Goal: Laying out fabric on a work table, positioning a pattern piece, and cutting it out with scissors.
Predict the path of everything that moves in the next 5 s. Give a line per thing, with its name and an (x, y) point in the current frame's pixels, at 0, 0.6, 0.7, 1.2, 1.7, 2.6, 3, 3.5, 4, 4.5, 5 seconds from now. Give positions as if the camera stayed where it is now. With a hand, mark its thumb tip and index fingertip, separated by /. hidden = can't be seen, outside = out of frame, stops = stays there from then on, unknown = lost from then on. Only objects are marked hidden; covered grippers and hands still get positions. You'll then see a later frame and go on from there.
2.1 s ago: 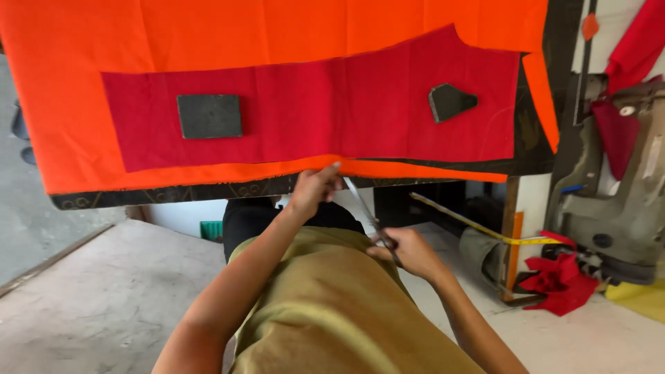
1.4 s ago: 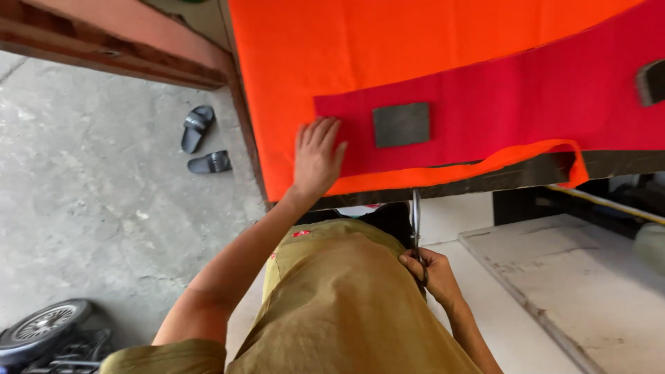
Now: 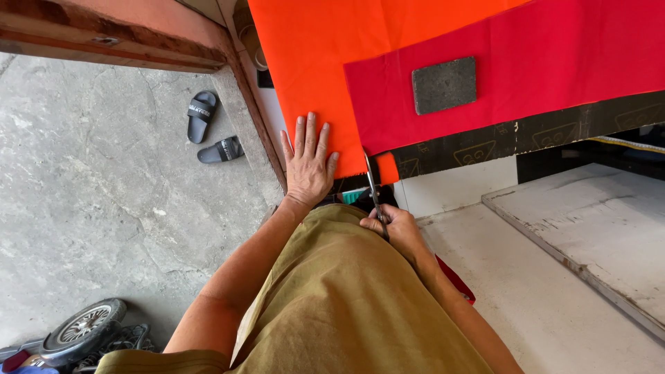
metal tailor's scissors: (374, 195) (369, 178) (367, 169) (362, 151) (358, 134) (355, 134) (450, 205) (595, 207) outside outside outside
square dark stone weight: (444, 85) (444, 85) (444, 85) (444, 85) (444, 85) (444, 85) (444, 85) (444, 85) (444, 85) (454, 88) (511, 9)
left hand: (338, 152)/(328, 122) (335, 151)/(327, 122) (335, 151)/(327, 122) (335, 151)/(327, 122) (334, 151)/(325, 122) (333, 151)/(324, 122) (340, 143)/(330, 111) (388, 103)/(361, 77) (380, 92)/(378, 83) (503, 104)/(477, 50) (557, 17)/outside
right hand: (360, 222)/(368, 220) (353, 204)/(363, 203) (350, 195)/(360, 194) (342, 176)/(356, 181) (337, 158)/(355, 166) (338, 164)/(356, 172) (427, 233)/(450, 251) (578, 223)/(576, 229) outside outside outside

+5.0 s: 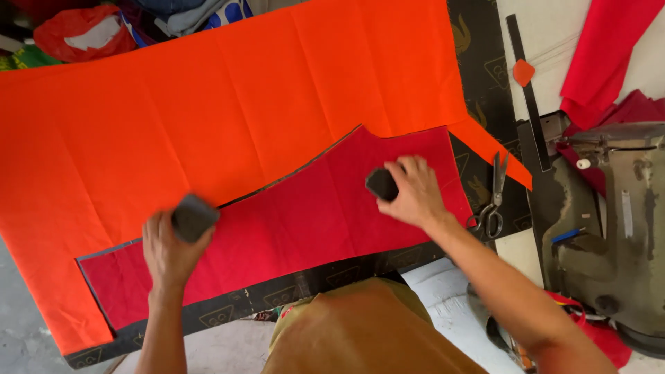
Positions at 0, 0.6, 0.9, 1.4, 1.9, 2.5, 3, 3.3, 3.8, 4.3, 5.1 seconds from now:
metal tailor's scissors: (497, 197) (497, 197) (497, 197) (497, 197) (497, 197) (497, 197) (530, 176) (533, 192) stops
square dark stone weight: (193, 218) (208, 148) stops
tapered dark stone weight: (386, 183) (405, 93) stops
long dark ruler: (529, 93) (529, 93) (529, 93) (538, 84) (426, 192) (426, 192) (426, 192) (426, 192) (426, 192) (426, 192) (434, 190)
orange tailor's chalk: (523, 72) (523, 72) (523, 72) (523, 72) (537, 54) (445, 172) (527, 195) (501, 232) (490, 232) (492, 228) (472, 222)
left hand: (211, 231)/(174, 209) (308, 201)/(298, 187) (411, 228)/(409, 209) (404, 217)/(398, 190) (408, 215)/(401, 188) (403, 219)/(397, 195) (455, 240)/(454, 228) (459, 231)/(453, 230) (462, 229)/(457, 230) (461, 229)/(462, 229) (442, 237)/(442, 197)
right hand: (380, 203)/(388, 166) (452, 183)/(464, 163) (488, 203)/(525, 183) (526, 98)/(548, 85) (534, 62)/(540, 67) (436, 176)/(436, 178) (523, 195)/(523, 191) (501, 234)/(495, 226) (492, 232)/(485, 224) (491, 233)/(495, 220) (465, 223)/(467, 217)

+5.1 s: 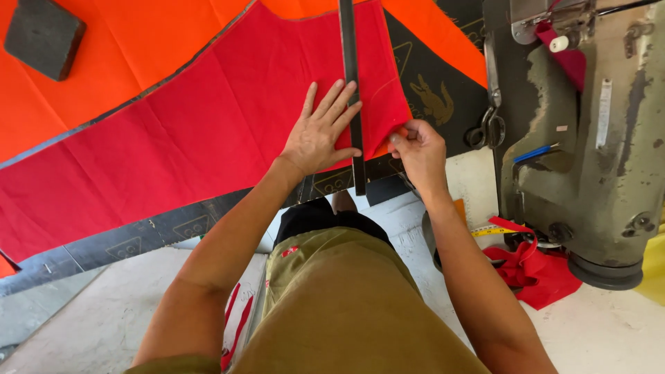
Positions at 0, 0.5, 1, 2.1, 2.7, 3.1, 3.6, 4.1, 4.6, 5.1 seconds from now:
red trouser pattern piece: (192, 140) (191, 138) (192, 135) (192, 136) (188, 133) (188, 127) (204, 110) (211, 90) (216, 76) (208, 122)
long dark ruler: (352, 91) (356, 90) (356, 91) (357, 87) (356, 83) (358, 77) (377, 50) (385, 53) (391, 56) (391, 61)
orange tailor's chalk: (401, 134) (405, 118) (396, 116) (395, 140) (387, 121) (387, 103) (388, 104) (390, 98) (394, 89) (401, 76)
left hand: (363, 155)/(362, 102) (365, 151)/(366, 97) (367, 151)/(361, 91) (369, 147)/(363, 90) (365, 146)/(363, 90) (356, 145)/(364, 85) (350, 122)/(377, 64) (345, 115)/(383, 64) (343, 109)/(384, 68) (338, 107)/(382, 72)
right hand: (391, 136)/(395, 128) (388, 124)/(390, 120) (381, 115)/(382, 114) (379, 144)/(383, 144) (381, 126)/(381, 125) (379, 111)/(383, 105) (379, 112)/(382, 108) (380, 104)/(385, 104) (383, 96)/(388, 98) (391, 87)/(394, 91)

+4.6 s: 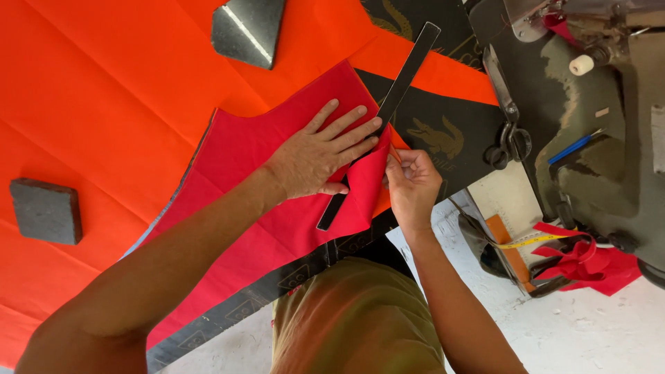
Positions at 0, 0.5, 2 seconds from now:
red trouser pattern piece: (213, 187) (222, 241) (217, 262)
long dark ruler: (380, 125) (382, 127) (421, 138)
orange tailor's chalk: (395, 155) (396, 143) (441, 144)
left hand: (346, 189)/(377, 137) (341, 188)/(376, 141) (433, 201)/(428, 183)
right hand: (384, 157)/(391, 156) (390, 149)/(395, 151) (445, 141)/(450, 135)

